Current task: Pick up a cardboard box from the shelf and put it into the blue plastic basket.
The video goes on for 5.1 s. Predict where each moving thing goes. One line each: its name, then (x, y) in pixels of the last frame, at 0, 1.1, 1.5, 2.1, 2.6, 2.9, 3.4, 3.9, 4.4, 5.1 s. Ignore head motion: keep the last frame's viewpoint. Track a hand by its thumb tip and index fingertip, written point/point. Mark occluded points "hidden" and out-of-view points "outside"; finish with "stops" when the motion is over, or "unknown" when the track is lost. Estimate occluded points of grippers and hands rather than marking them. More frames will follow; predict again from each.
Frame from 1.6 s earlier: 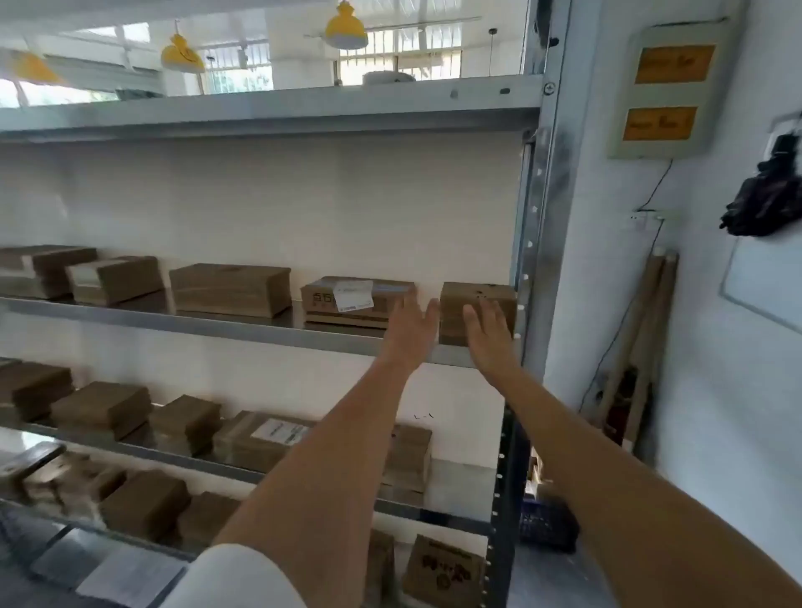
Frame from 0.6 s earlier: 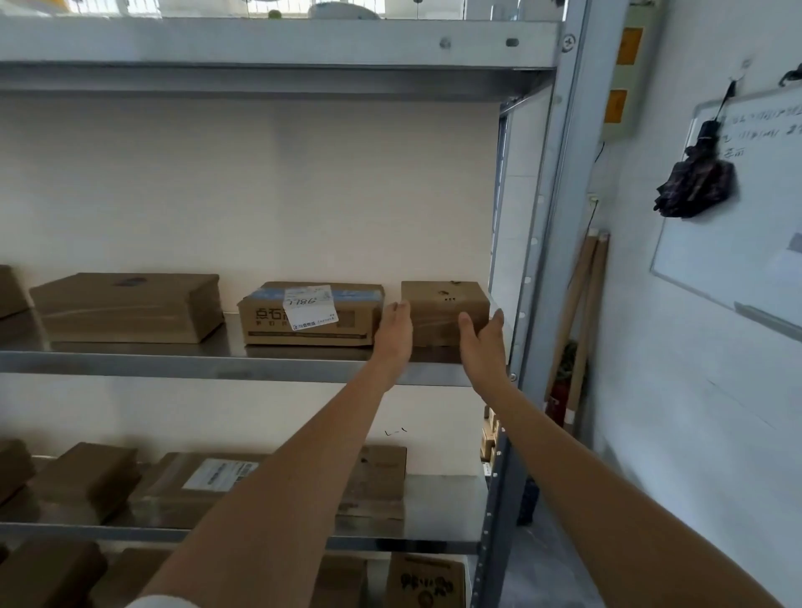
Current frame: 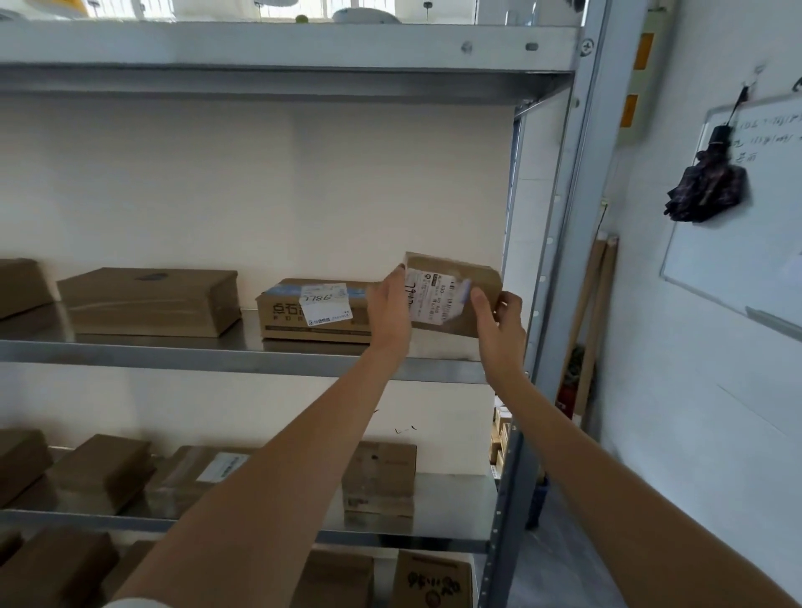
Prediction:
small brown box with white label: (450, 296) (454, 306) (453, 314) (466, 317) stops
brown box with blue tape: (317, 311) (317, 311) (317, 311) (337, 312) (325, 296) (313, 295) (327, 292) (316, 306) stops
left hand: (397, 268)/(413, 286) (397, 269)/(429, 302) (422, 303)/(441, 318) (277, 298)/(281, 287) (247, 294)/(259, 298) (238, 300)/(245, 297) (248, 281)/(268, 281) (227, 254)/(240, 252) (64, 246)/(69, 228) (51, 273)/(91, 289)
right hand: (475, 293)/(488, 294) (481, 264)/(452, 289) (476, 289)/(464, 300) (377, 306)/(391, 288) (377, 299)/(376, 294) (370, 312)/(373, 297) (389, 284)/(383, 279) (340, 262)/(378, 250) (201, 265)/(245, 266) (196, 285)/(217, 293)

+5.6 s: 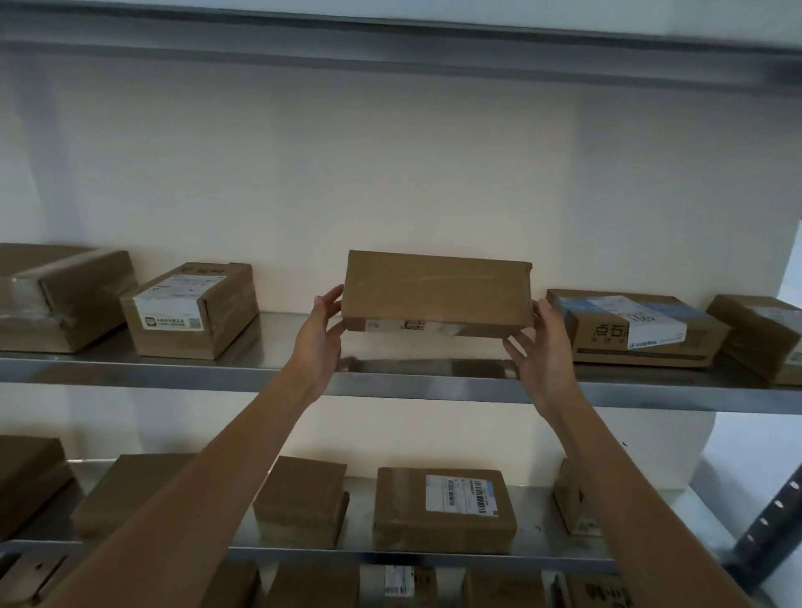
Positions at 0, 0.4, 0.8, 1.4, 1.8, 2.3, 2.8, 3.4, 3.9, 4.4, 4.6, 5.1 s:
long brown box with handwritten note: (437, 293) (438, 302) (452, 278) (422, 278) (449, 311) (649, 422) outside hidden hidden hidden outside outside
left hand: (319, 298)/(348, 288) (345, 293)/(354, 309) (387, 305)/(366, 285) (388, 271)/(396, 261) (418, 300)/(427, 289) (583, 449)/(587, 415) outside outside outside outside outside outside
right hand: (534, 302)/(518, 301) (515, 313)/(513, 297) (487, 267)/(508, 259) (446, 265)/(444, 254) (474, 298)/(472, 286) (674, 419)/(664, 402) outside unknown

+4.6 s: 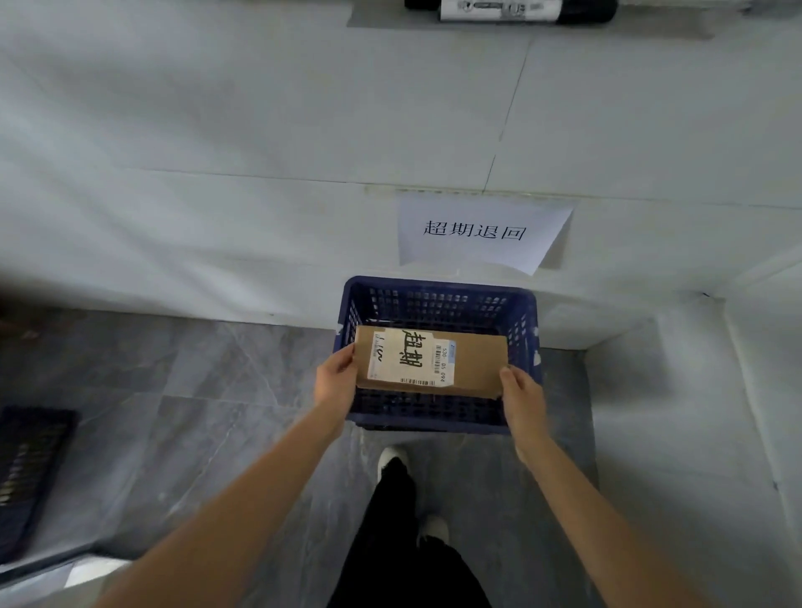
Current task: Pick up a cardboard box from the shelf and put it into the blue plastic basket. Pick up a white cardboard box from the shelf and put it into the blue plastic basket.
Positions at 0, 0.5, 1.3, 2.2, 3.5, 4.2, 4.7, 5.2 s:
long brown box with handwritten note: (430, 361) (416, 331) (404, 327) (387, 313) hidden hidden hidden hidden
left hand: (355, 363)/(362, 347) (376, 331)/(376, 324) (377, 338)/(370, 317) (150, 225)/(71, 186) unknown
right hand: (503, 369)/(501, 365) (462, 333)/(454, 334) (431, 329)/(444, 329) (195, 200)/(185, 145) unknown

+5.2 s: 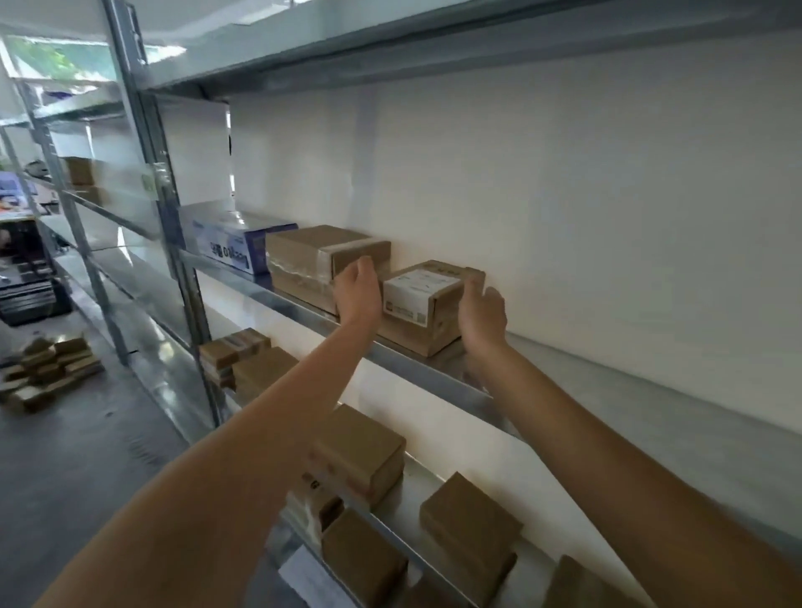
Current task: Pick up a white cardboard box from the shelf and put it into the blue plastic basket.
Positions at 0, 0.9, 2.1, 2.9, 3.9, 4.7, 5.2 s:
small brown box with green-marked label: (426, 306) (451, 298) (480, 321) stops
wide brown box with clear tape: (323, 265) (323, 265) (322, 266) (301, 240) (335, 271) (341, 270) (341, 270)
left hand: (364, 261)/(381, 273) (382, 269)/(411, 264) (268, 237)/(282, 236) (249, 213)/(278, 221) (292, 229)/(307, 245) (196, 204)/(207, 199) (200, 220)/(214, 223)
right hand: (478, 278)/(481, 285) (477, 293)/(442, 289) (340, 259)/(375, 259) (305, 233)/(305, 230) (350, 245)/(367, 266) (234, 228)/(252, 206) (242, 244)/(266, 244)

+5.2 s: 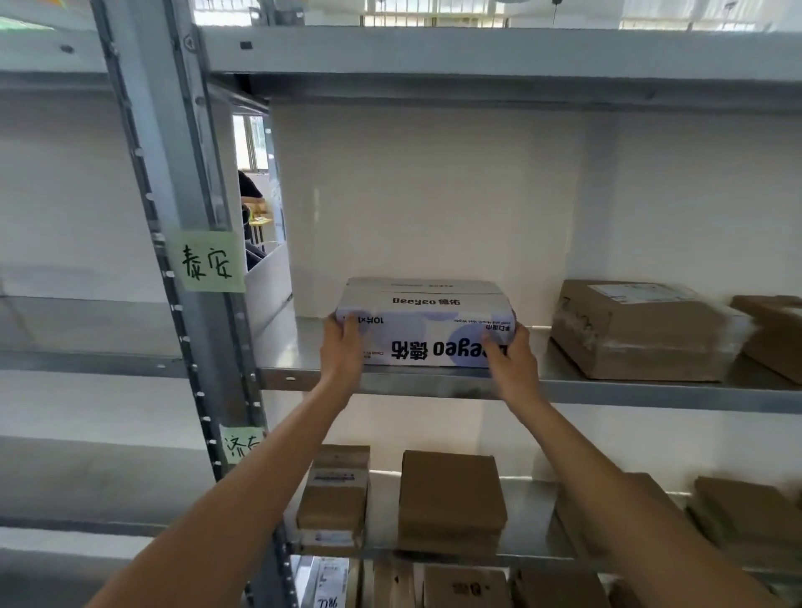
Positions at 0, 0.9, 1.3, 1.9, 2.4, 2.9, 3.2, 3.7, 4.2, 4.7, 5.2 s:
white and blue Deeyeo box: (426, 322) (448, 311) (467, 326) (667, 402) outside outside outside outside outside outside hidden
left hand: (352, 311)/(351, 309) (363, 290)/(352, 287) (369, 290)/(377, 291) (543, 327)/(552, 330) outside outside outside outside outside outside outside
right hand: (483, 332)/(500, 321) (534, 284)/(533, 269) (553, 301)/(559, 300) outside outside outside outside unknown

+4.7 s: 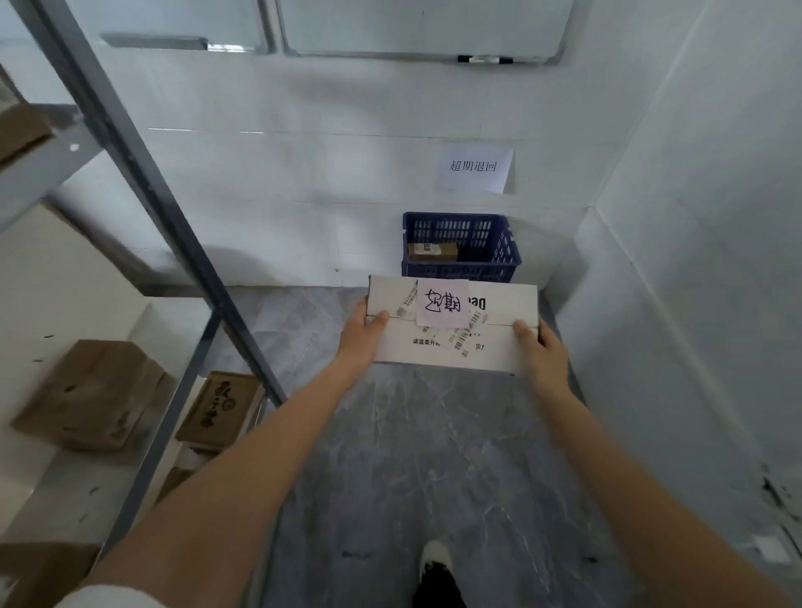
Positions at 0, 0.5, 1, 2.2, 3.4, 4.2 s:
white and blue Deeyeo box: (452, 323) (479, 233) (470, 197) (460, 218) (437, 261) (442, 245)
left hand: (384, 311)/(378, 294) (423, 231)/(416, 222) (427, 198)/(422, 195) (430, 217)/(423, 221) (415, 255)/(411, 261) (430, 235)/(423, 231)
right hand: (519, 322)/(516, 316) (528, 235)/(526, 232) (507, 202)/(506, 203) (483, 218)/(480, 219) (460, 256)/(453, 265) (452, 230)/(455, 230)

